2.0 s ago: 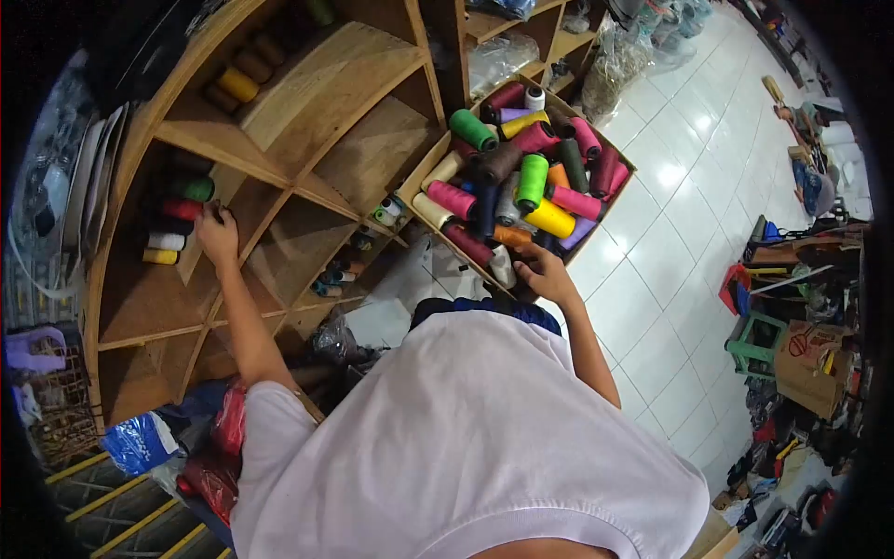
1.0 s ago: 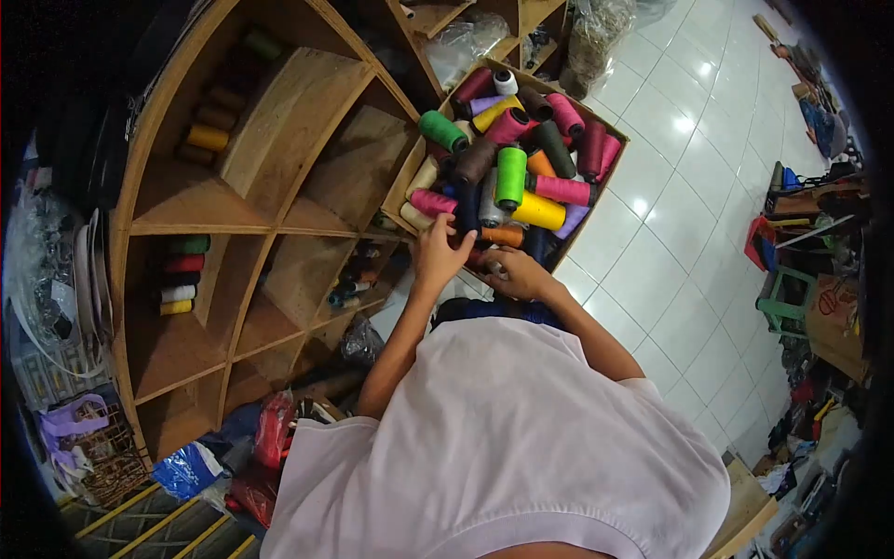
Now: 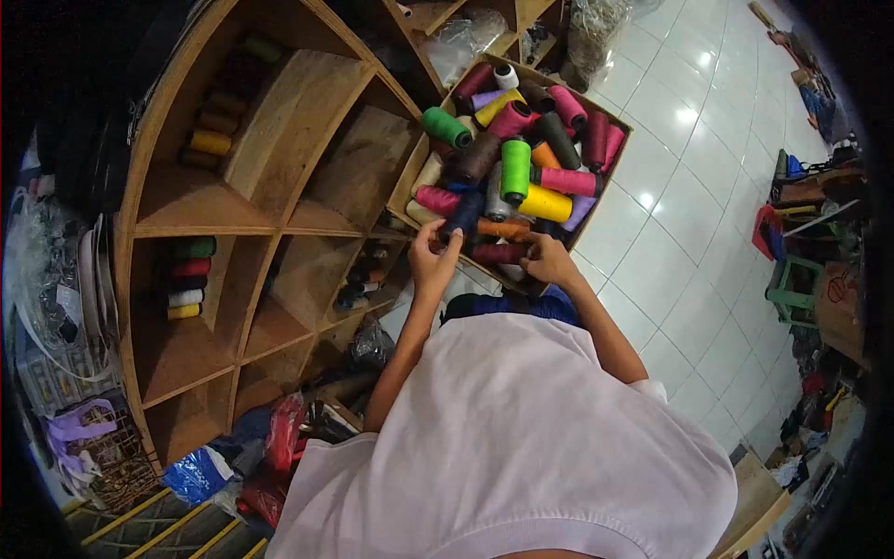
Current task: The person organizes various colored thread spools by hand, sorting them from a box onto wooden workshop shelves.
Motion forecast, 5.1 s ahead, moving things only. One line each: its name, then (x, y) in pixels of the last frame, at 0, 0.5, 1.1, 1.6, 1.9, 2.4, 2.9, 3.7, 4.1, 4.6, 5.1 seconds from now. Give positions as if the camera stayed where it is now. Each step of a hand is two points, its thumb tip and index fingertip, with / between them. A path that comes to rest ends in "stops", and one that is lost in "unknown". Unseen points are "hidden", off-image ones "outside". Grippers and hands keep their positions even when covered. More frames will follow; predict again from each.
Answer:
navy blue thread spool: (462, 217) (427, 233) (266, 300) (201, 249) (204, 237) (210, 226) (212, 226) (206, 229) (197, 230) (206, 233) hidden
maroon thread spool: (499, 253) (496, 257) (363, 297) (225, 221) (223, 213) (221, 212) (389, 271) (509, 255) (533, 244) (500, 256) hidden
left hand: (459, 233)/(445, 225) (397, 234)/(397, 224) (271, 306)/(238, 297) (212, 254)/(191, 258) (214, 245)/(195, 252) (213, 238)/(209, 243) (212, 238)/(214, 237) (222, 231)/(214, 228) (219, 233)/(206, 225) (225, 235)/(221, 233) (431, 342)/(429, 340)
right hand: (519, 262)/(521, 243) (515, 269)/(522, 248) (360, 335)/(350, 305) (226, 252)/(221, 227) (220, 239)/(220, 218) (216, 239)/(220, 220) (378, 299)/(381, 275) (492, 278)/(499, 266) (518, 265)/(525, 254) (512, 274)/(514, 253) (473, 248)/(467, 231)

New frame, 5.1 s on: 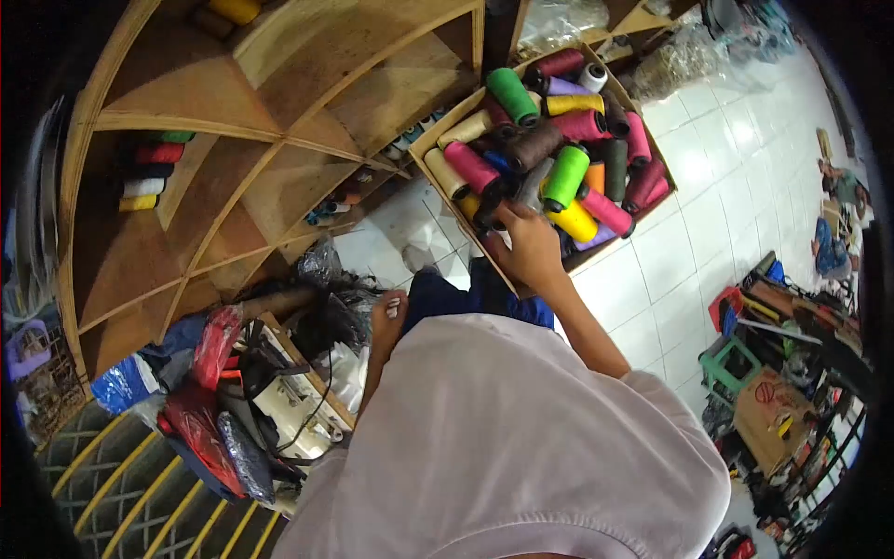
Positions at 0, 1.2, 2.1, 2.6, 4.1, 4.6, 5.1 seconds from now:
cream thread spool: (446, 173) (447, 174) (200, 193) (196, 121) (194, 86) (196, 86) (203, 92)
left hand: (400, 300)/(399, 296) (445, 177)/(438, 159) (210, 240)/(191, 219) (204, 130)/(183, 124) (212, 106)/(213, 98) (216, 102)/(213, 94) (172, 172)/(170, 166)
right hand: (497, 238)/(497, 218) (483, 221)/(477, 203) (207, 233)/(201, 198) (219, 170)/(213, 124) (228, 170)/(221, 145) (229, 169)/(219, 144) (189, 169)/(182, 159)

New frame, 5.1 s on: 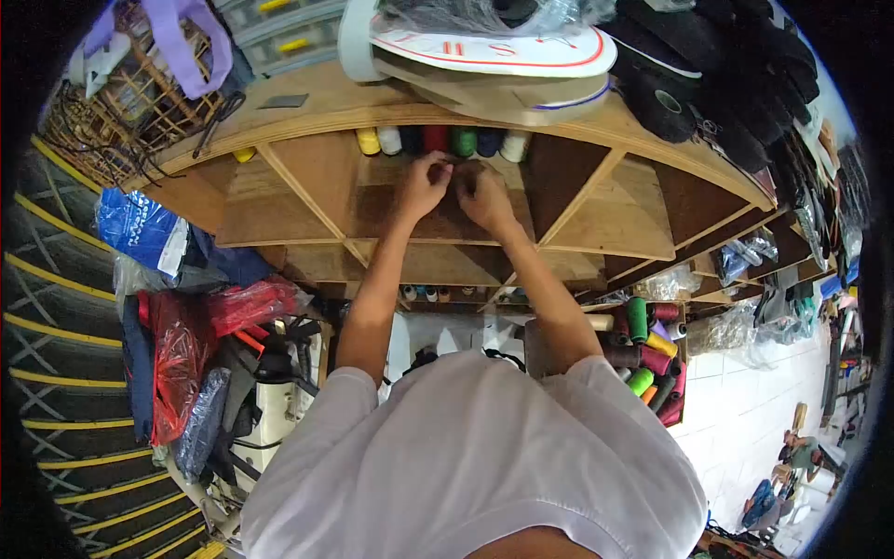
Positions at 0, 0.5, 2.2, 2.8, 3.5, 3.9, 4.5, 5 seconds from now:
bright pink thread spool: (572, 364) (572, 364) (572, 364) (567, 360) (567, 370) (558, 372) (558, 384) (551, 376)
left hand: (449, 168)/(449, 160) (445, 167)/(445, 158) (542, 364)/(540, 352) (574, 395)/(585, 377) (581, 381)/(590, 373) (554, 390)/(568, 372) (560, 401)/(571, 378) (561, 389)/(561, 371)
right hand: (462, 183)/(462, 169) (460, 168)/(461, 156) (539, 392)/(541, 370) (573, 428)/(574, 421) (589, 433)/(595, 426) (612, 421)/(603, 419) (611, 405)/(589, 403) (602, 400)/(586, 398)

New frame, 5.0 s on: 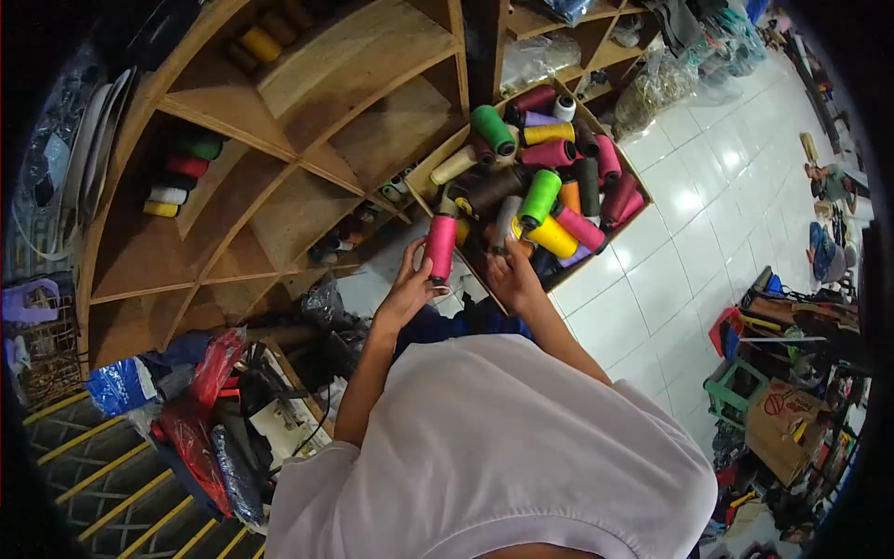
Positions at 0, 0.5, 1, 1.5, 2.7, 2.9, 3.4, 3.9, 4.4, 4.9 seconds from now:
bright pink thread spool: (440, 247) (275, 256) (163, 249) (161, 246) (151, 236) (151, 237) (150, 230) stops
grey thread spool with yellow label: (506, 225) (438, 243) (199, 227) (176, 216) (170, 208) (172, 204) (170, 201) (170, 201) (165, 208) (165, 208)
left hand: (427, 260)/(428, 240) (301, 267)/(270, 250) (185, 244)/(170, 250) (185, 252)/(163, 258) (191, 234)/(174, 233) (192, 233)/(175, 232) (190, 223)/(175, 222) (192, 219)/(183, 221) (210, 248)/(196, 238) (213, 289)/(213, 281)
right hand: (509, 237)/(497, 244) (448, 276)/(447, 260) (201, 230)/(189, 202) (182, 226)/(172, 198) (186, 218)/(179, 196) (190, 216)/(184, 193) (186, 214)/(185, 189) (186, 214)/(185, 186) (203, 201)/(207, 175) (220, 207)/(227, 186)

